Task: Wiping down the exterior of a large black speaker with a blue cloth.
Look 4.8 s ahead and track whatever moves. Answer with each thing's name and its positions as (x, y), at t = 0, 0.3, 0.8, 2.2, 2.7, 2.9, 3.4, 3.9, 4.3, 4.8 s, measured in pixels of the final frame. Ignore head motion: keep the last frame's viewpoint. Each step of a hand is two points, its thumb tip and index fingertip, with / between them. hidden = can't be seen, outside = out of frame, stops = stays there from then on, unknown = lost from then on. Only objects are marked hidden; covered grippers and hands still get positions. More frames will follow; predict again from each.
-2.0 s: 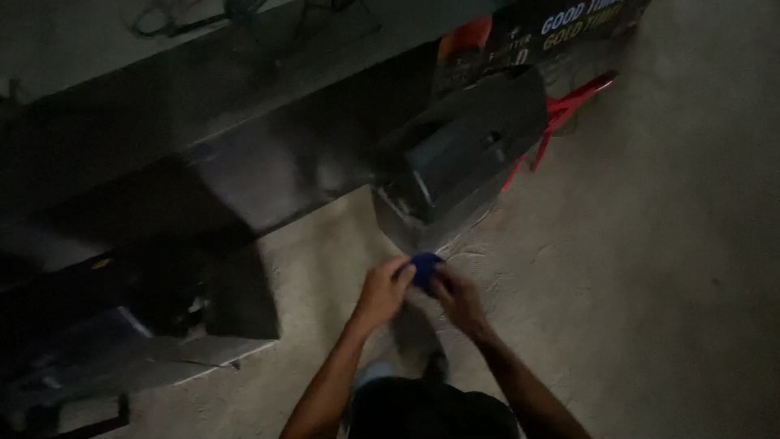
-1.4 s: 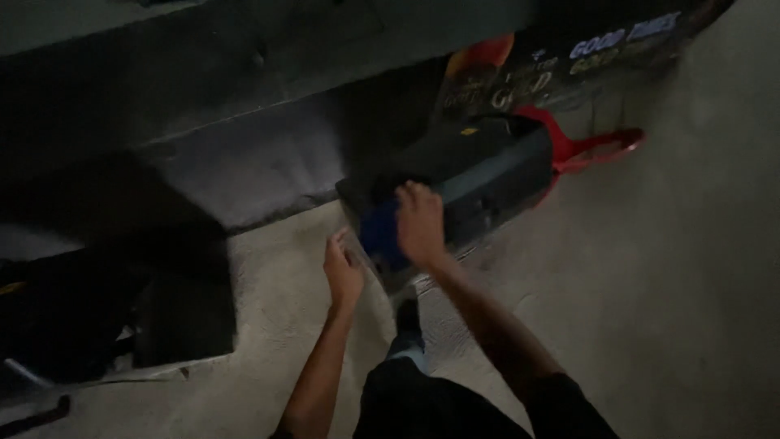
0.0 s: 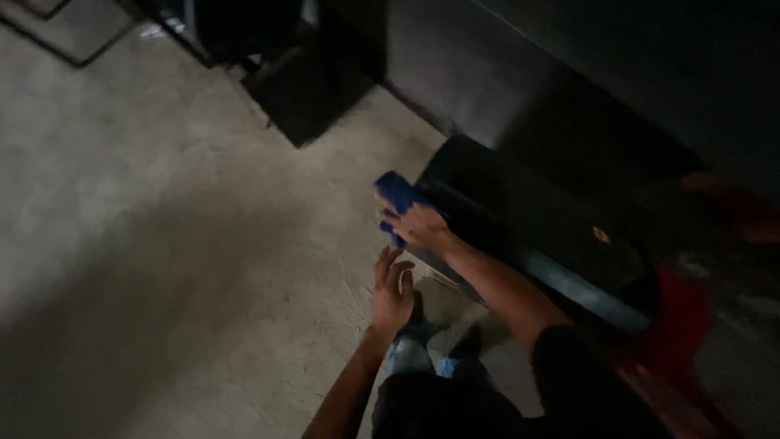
blue cloth: (397, 199) (407, 198) (596, 221) (521, 187) (614, 162) (634, 191) (663, 200) (621, 194) (572, 129) (612, 126)
left hand: (407, 269)/(410, 264) (412, 275)/(413, 268) (518, 261)/(519, 253) (550, 229)/(550, 223) (578, 231)/(575, 223) (617, 236)/(620, 223) (677, 220)/(662, 220) (637, 209)/(630, 191) (590, 122)/(564, 117) (644, 134)/(628, 112)
right hand: (397, 223)/(381, 213) (418, 225)/(399, 203) (602, 254)/(580, 232) (539, 215)/(520, 203) (624, 199)/(601, 182) (658, 233)/(628, 220) (677, 195)/(649, 179) (675, 118)/(658, 113) (664, 114)/(642, 111) (689, 115)/(664, 111)

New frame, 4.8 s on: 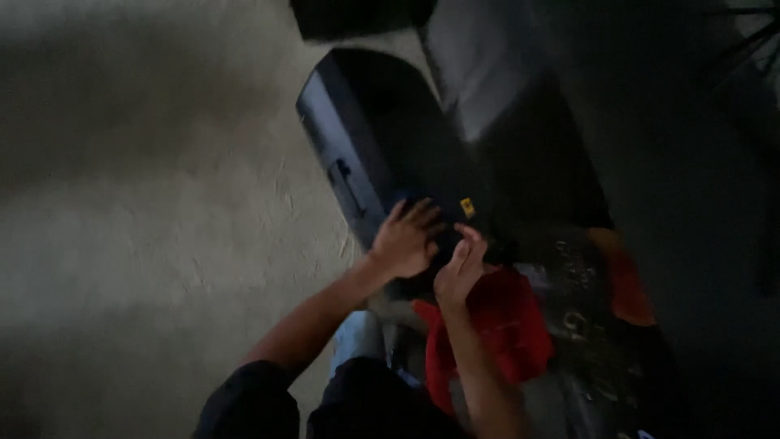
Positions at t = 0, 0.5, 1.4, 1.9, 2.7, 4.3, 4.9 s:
blue cloth: (412, 212) (380, 153) (363, 167) (389, 204) (264, 217) (378, 159) (355, 232)
left hand: (432, 238)/(437, 210) (382, 149)/(386, 131) (353, 199)/(370, 198) (376, 206)/(374, 207) (222, 201)/(255, 203) (315, 160)/(328, 156) (323, 181)/(338, 182)
right hand: (465, 243)/(462, 228) (390, 271)/(397, 260) (305, 246)/(325, 244) (302, 248)/(328, 250) (276, 242)/(299, 227) (364, 173)/(376, 168) (334, 247)/(365, 233)

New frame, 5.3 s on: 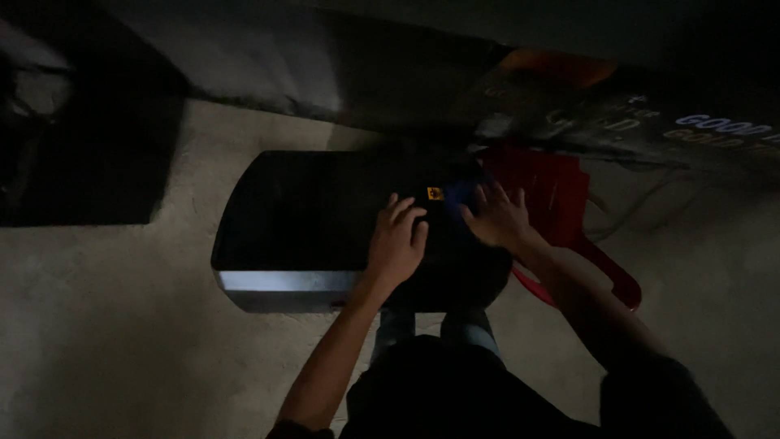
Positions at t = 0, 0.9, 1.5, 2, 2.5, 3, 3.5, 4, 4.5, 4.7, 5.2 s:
blue cloth: (466, 199) (476, 158) (465, 166) (464, 165) (239, 178) (374, 192) (449, 265) (431, 280) (430, 325) (375, 418) outside
red plastic chair: (551, 210) (551, 210) (551, 210) (551, 210) (551, 210) (551, 210) (551, 210) (433, 178) (402, 318) outside outside
left hand: (424, 229)/(421, 216) (423, 192)/(420, 181) (405, 159)/(403, 151) (363, 280)/(365, 269) (415, 283)/(408, 274) (440, 274)/(430, 266) (450, 273)/(446, 269) (430, 286)/(422, 280) (458, 311)/(419, 319) (404, 394)/(380, 402) outside
right hand: (467, 218)/(480, 199) (455, 162)/(459, 137) (458, 173)/(455, 143) (475, 195)/(456, 179) (264, 193)/(222, 175) (402, 214)/(376, 221) (457, 252)/(441, 242) (442, 201)/(434, 200) (388, 274)/(392, 295) (364, 367)/(351, 368) (212, 360)/(210, 402)

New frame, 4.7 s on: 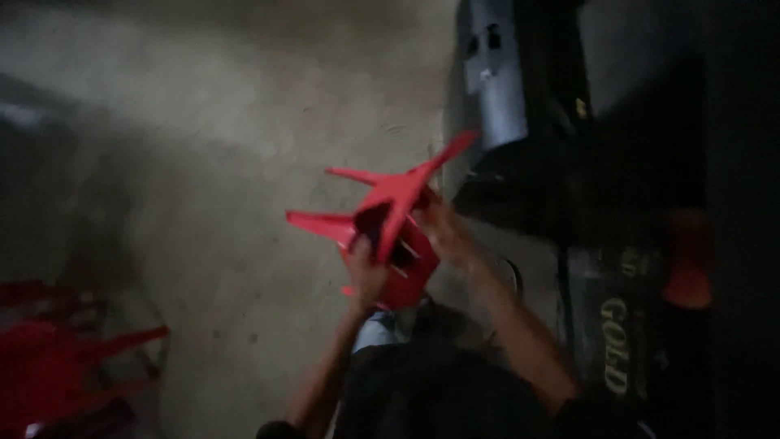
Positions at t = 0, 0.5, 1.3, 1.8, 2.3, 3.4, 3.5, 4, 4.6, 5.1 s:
blue cloth: (363, 234) (261, 176) outside outside outside outside outside outside outside outside
red plastic chair: (392, 229) (322, 190) outside outside outside outside outside outside outside outside
left hand: (380, 259)/(375, 238) (233, 200)/(262, 162) outside outside outside outside outside outside outside outside
right hand: (427, 211)/(417, 206) (507, 74)/(463, 81) outside outside outside outside outside outside outside outside

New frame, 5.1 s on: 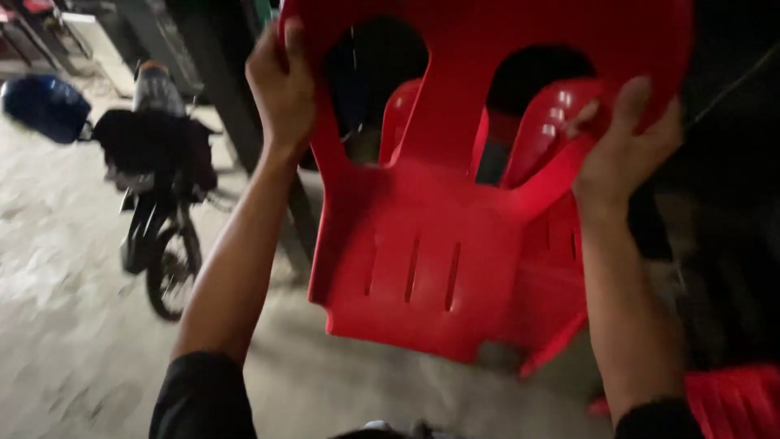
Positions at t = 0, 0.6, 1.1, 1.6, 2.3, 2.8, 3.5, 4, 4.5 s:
blue cloth: (345, 91) (399, 148) (419, 198) (484, 292) outside outside outside outside outside
red plastic chair: (433, 201) (450, 239) (476, 266) (606, 415) hidden hidden hidden hidden hidden
left hand: (296, 29)/(312, 27) (386, 110)/(381, 117) (420, 180)/(405, 174) (471, 256)/(473, 252) outside outside outside outside outside
right hand: (636, 87)/(651, 64) (570, 135)/(574, 136) (539, 179)/(558, 156) (487, 284)/(492, 267) outside outside outside outside outside

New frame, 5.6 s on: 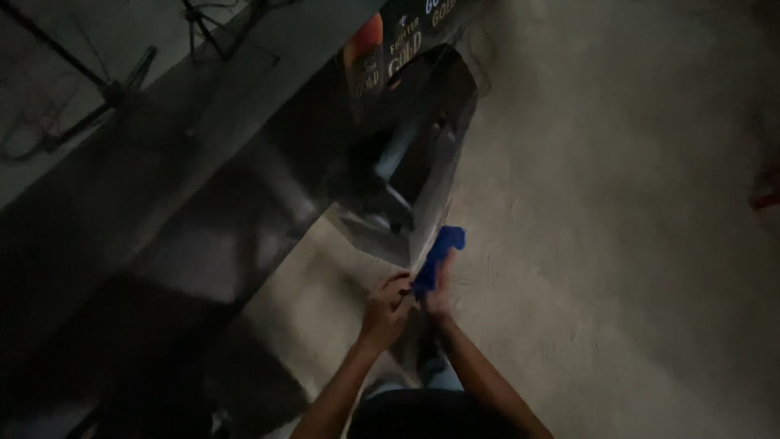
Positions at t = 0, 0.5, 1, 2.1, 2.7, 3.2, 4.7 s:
blue cloth: (439, 257) (394, 241) (418, 162) (413, 194) (421, 202) (368, 221) (287, 218)
left hand: (407, 296)/(411, 281) (383, 242)/(383, 237) (409, 177)/(412, 172) (374, 189)/(380, 183) (381, 190)/(384, 174) (358, 219)/(355, 206) (283, 211)/(271, 216)
right hand: (425, 276)/(448, 252) (373, 255)/(388, 231) (400, 174)/(421, 160) (387, 209)/(403, 192) (407, 221)/(414, 208) (380, 225)/(369, 216) (289, 219)/(270, 217)

